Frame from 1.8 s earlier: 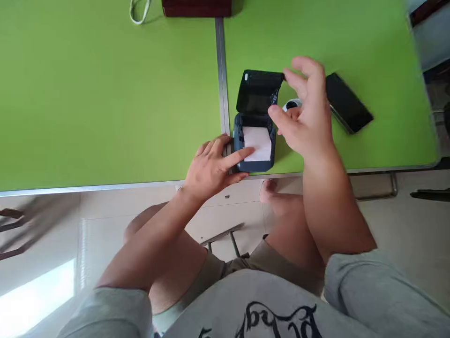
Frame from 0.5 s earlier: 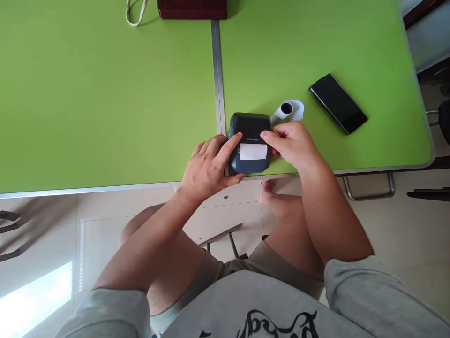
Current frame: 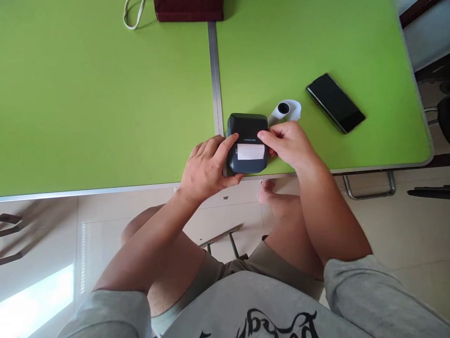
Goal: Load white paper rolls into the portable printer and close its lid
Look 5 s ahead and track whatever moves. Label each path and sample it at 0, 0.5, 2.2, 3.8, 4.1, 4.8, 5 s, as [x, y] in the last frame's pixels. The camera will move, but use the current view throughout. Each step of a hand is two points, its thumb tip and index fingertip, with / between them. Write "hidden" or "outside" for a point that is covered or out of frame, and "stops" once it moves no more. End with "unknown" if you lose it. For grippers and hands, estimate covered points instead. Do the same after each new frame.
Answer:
thick white paper roll with small core: hidden hidden [250, 136] [325, 115] [321, 114] [310, 111] [310, 111]
left hand: [245, 176]/[233, 135] [249, 177]/[226, 132] [248, 176]/[226, 136] [222, 153]/[203, 164] stops
right hand: [254, 134]/[275, 148] [260, 124]/[275, 150] [260, 106]/[270, 110] [305, 111]/[319, 112] unknown

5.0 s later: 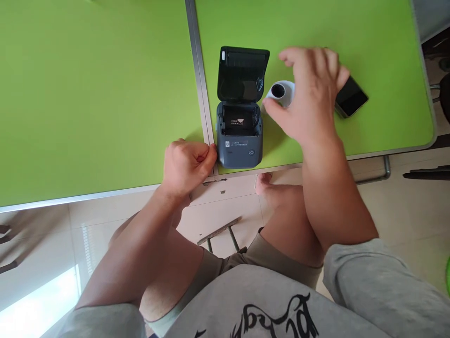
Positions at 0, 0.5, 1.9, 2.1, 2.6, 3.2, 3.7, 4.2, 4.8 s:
thin white paper roll with wide black core: [277, 94] [270, 105] [243, 107] [241, 114] [240, 124] [240, 131] hidden hidden hidden
left hand: [211, 147]/[190, 165] [212, 148]/[191, 167] [211, 147]/[191, 166] [211, 147]/[191, 166] [210, 148]/[193, 163] [214, 94]/[207, 81] [195, 76]/[227, 76] [241, 116]/[241, 101] [241, 118]/[244, 100]
right hand: [272, 100]/[279, 63] [263, 111]/[264, 88] [239, 113]/[245, 106] [241, 112]/[245, 111] [245, 132]/[248, 134] [245, 146]/[244, 151] [247, 149]/[243, 155] [272, 115]/[287, 136] [251, 123]/[278, 132]

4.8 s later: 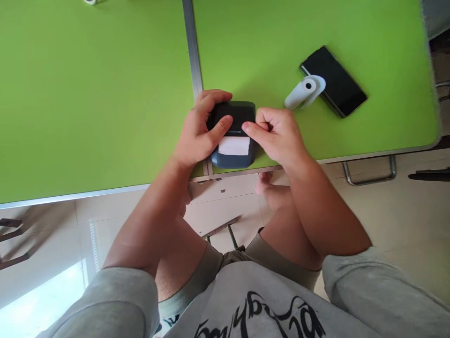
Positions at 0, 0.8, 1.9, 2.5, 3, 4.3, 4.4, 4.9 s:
thin white paper roll with wide black core: hidden hidden hidden hidden hidden [232, 130] [232, 129] [259, 93]
left hand: [229, 119]/[233, 101] [226, 117]/[230, 103] [223, 123]/[217, 96] [233, 174]/[212, 122] [232, 173]/[217, 125] [232, 174]/[210, 126] stops
right hand: [240, 124]/[267, 133] [311, 98]/[337, 65] [240, 118]/[255, 124] [241, 116]/[255, 120] [237, 122]/[244, 98] [236, 124]/[227, 115] [237, 125]/[224, 115] [258, 92]/[243, 82]

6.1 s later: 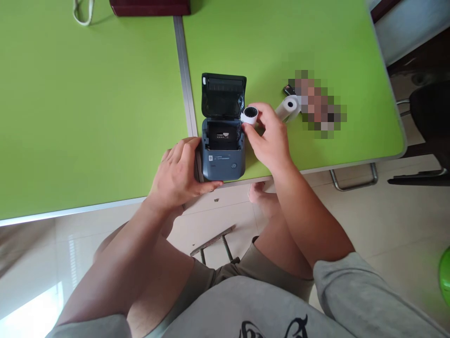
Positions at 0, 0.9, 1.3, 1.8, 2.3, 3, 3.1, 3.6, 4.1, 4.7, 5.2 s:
thick white paper roll with small core: [288, 108] [287, 108] [283, 110] [282, 103] [224, 121] [216, 143] [219, 146] [224, 147] hidden hidden hidden
left hand: [226, 186]/[202, 141] [227, 185]/[203, 141] [226, 186]/[202, 142] [226, 186]/[202, 142] [225, 190]/[202, 142] [224, 190]/[213, 145] [224, 189]/[216, 150] [223, 190]/[219, 153] [227, 189]/[215, 138] [229, 187]/[195, 126] [225, 182]/[194, 124]
right hand: [246, 125]/[245, 112] [278, 116]/[289, 86] [271, 117]/[283, 97] [273, 110]/[280, 92] [226, 129]/[219, 113] [222, 154]/[223, 159] [221, 150]/[224, 152] [238, 102]/[250, 84] [231, 137]/[253, 150] [235, 134]/[246, 144] [233, 128]/[247, 137]

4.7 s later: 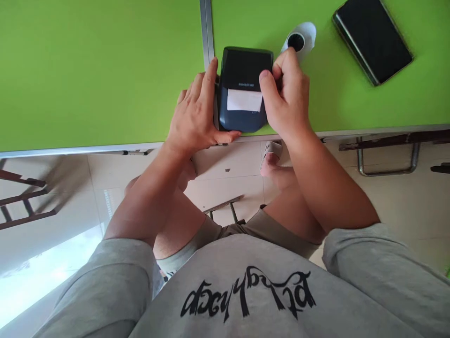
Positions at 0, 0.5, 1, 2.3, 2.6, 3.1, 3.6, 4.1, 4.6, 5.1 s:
dark portable printer with hinged lid: [245, 90] [241, 87] [242, 90] [248, 103] [249, 103] [247, 105] [245, 103] stops
left hand: [247, 139]/[214, 66] [241, 139]/[212, 66] [246, 136]/[211, 69] [249, 154]/[230, 92] [252, 151]/[227, 93] [246, 150]/[224, 95] [245, 150]/[224, 93] [244, 146]/[226, 94] stops
right hand: [261, 75]/[273, 88] [258, 67]/[276, 76] [259, 69]/[275, 81] [253, 98]/[280, 96] [252, 90]/[278, 94] [253, 93]/[277, 98] [254, 92]/[277, 98] [257, 106]/[270, 94] [259, 90]/[280, 73] [252, 91]/[268, 79]

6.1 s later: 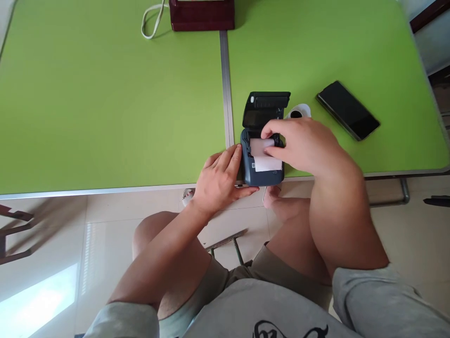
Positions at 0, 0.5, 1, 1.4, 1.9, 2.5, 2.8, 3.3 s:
thick white paper roll with small core: [262, 148] [318, 107] [338, 104] [320, 106] [321, 106] stops
thin white paper roll with wide black core: [298, 114] [298, 114] [298, 114] [298, 114] [292, 118] [297, 125] [273, 133] [268, 135]
right hand: [270, 146]/[264, 140] [308, 115]/[305, 98] [314, 102]/[321, 111] [306, 113]/[316, 94] [285, 127]/[281, 106] [289, 129]/[290, 106] [274, 142]/[264, 121] [271, 140]/[264, 137]

